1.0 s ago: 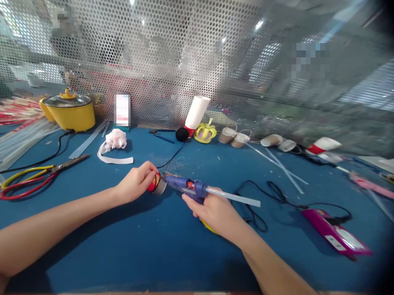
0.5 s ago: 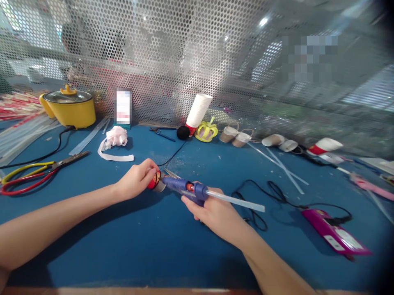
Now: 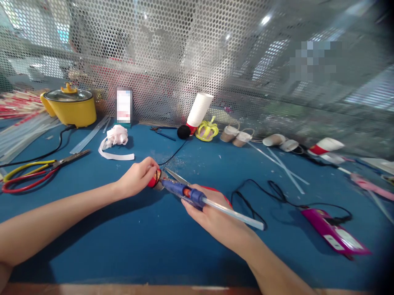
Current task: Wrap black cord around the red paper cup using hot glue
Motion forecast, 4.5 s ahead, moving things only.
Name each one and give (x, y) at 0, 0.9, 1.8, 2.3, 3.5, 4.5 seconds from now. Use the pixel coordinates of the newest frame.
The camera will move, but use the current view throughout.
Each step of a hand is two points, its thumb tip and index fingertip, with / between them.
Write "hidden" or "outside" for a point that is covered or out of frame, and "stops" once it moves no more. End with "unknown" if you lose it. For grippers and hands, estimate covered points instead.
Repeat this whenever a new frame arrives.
blue hot glue gun: (187, 193) (187, 192) (191, 186) (192, 185) (185, 196) (192, 176)
left hand: (155, 167)/(157, 170) (155, 168)/(158, 172) (155, 173)/(158, 174) (155, 175)/(158, 176) (155, 169)/(157, 172) (155, 171)/(158, 174)
right hand: (187, 197)/(186, 204) (188, 196)/(188, 202) (187, 195)/(196, 208) (187, 193)/(196, 208) (186, 199)/(186, 205) (184, 187)/(189, 192)

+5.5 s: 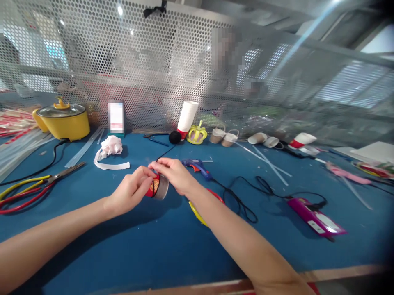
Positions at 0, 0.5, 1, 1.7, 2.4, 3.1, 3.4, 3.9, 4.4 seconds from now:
black cord: (160, 158) (164, 163) (163, 162) (162, 163) (165, 165) (167, 165) (168, 165) (165, 167) (164, 167)
left hand: (150, 178)/(152, 178) (150, 175)/(154, 171) (150, 178)/(153, 174) (148, 183)/(154, 176) (158, 177)/(160, 165) (157, 188)/(160, 172) stops
right hand: (151, 161)/(149, 171) (160, 159)/(162, 167) (157, 164)/(162, 173) (155, 166)/(163, 174) (161, 170)/(166, 177) (163, 171)/(168, 177) (164, 171)/(169, 177) (160, 174)/(165, 180) (158, 176)/(164, 182)

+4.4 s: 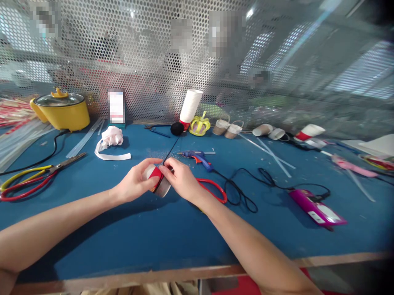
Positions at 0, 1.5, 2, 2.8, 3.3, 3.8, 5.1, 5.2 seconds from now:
blue hot glue gun: (197, 157) (197, 157) (203, 153) (213, 144) (189, 172) (184, 178) (187, 173) (187, 173)
left hand: (161, 178)/(162, 163) (163, 178)/(163, 161) (160, 178)/(164, 169) (159, 173)/(161, 165) (155, 171)/(157, 161) (155, 170)/(157, 161) (154, 173)/(158, 163) (154, 173)/(158, 163)
right hand: (160, 166)/(166, 172) (157, 170)/(157, 170) (174, 155)/(177, 159) (204, 153)/(203, 154) (182, 181)/(187, 190) (180, 187)/(183, 194) (182, 183)/(192, 194) (182, 183)/(193, 195)

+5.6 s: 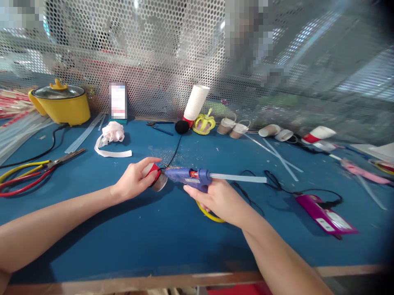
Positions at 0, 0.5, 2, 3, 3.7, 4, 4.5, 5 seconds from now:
red paper cup: (156, 177) (154, 176) (155, 176) (151, 171) (153, 169) (155, 172) (155, 173) (158, 176)
blue hot glue gun: (192, 178) (188, 184) (191, 179) (214, 151) (208, 157) (206, 160) stops
black cord: (174, 157) (174, 157) (174, 157) (174, 157) (174, 157) (167, 151) (170, 153) (170, 154)
left hand: (156, 172)/(159, 161) (157, 170)/(160, 161) (157, 171)/(160, 161) (150, 165)/(153, 153) (150, 163)/(153, 150) (152, 168)/(157, 155) (156, 166)/(158, 156) (156, 171)/(160, 158)
right hand: (185, 187)/(193, 197) (183, 192)/(186, 198) (185, 190)/(189, 199) (209, 155)/(211, 162) (179, 150)/(179, 161) (159, 153)/(161, 160) (166, 153)/(171, 161) (165, 155)/(171, 164)

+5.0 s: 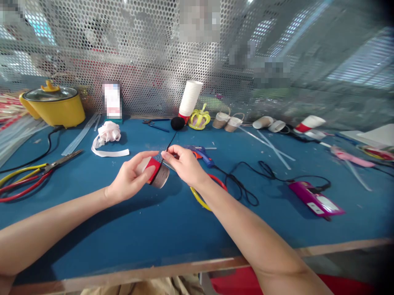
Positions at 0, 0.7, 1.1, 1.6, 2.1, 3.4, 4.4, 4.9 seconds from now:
red paper cup: (156, 172) (156, 174) (156, 173) (156, 173) (156, 173) (161, 189) (158, 179) (157, 177)
blue hot glue gun: (200, 154) (200, 154) (200, 154) (200, 154) (200, 154) (200, 154) (198, 152) (208, 148)
black cord: (166, 150) (164, 151) (165, 151) (165, 151) (165, 151) (168, 146) (155, 150) (155, 150)
left hand: (153, 167)/(157, 155) (154, 167)/(157, 155) (157, 171)/(159, 156) (157, 175)/(160, 156) (152, 167)/(160, 153) (166, 186)/(169, 173) (155, 170)/(156, 170) (153, 171)/(155, 170)
right hand: (161, 152)/(168, 160) (155, 155)/(164, 163) (155, 155)/(164, 163) (155, 155)/(164, 163) (156, 156)/(163, 163) (170, 116)/(165, 112) (200, 159)/(202, 158) (201, 159)/(202, 162)

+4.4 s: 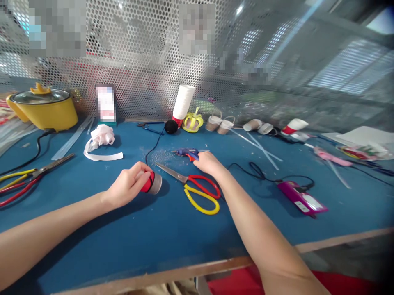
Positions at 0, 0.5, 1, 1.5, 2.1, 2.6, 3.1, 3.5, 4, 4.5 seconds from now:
blue hot glue gun: (191, 154) (199, 151) (181, 173) (179, 177) (182, 175) (183, 175) (181, 173) (181, 177) (179, 180) (179, 170)
right hand: (194, 161)/(195, 160) (193, 162)/(195, 164) (178, 185)/(187, 193) (178, 187)/(182, 192) (180, 185)/(187, 193) (179, 186)/(186, 193) (178, 183)/(187, 192) (178, 187)/(185, 194) (178, 189)/(184, 196) (177, 180)/(186, 190)

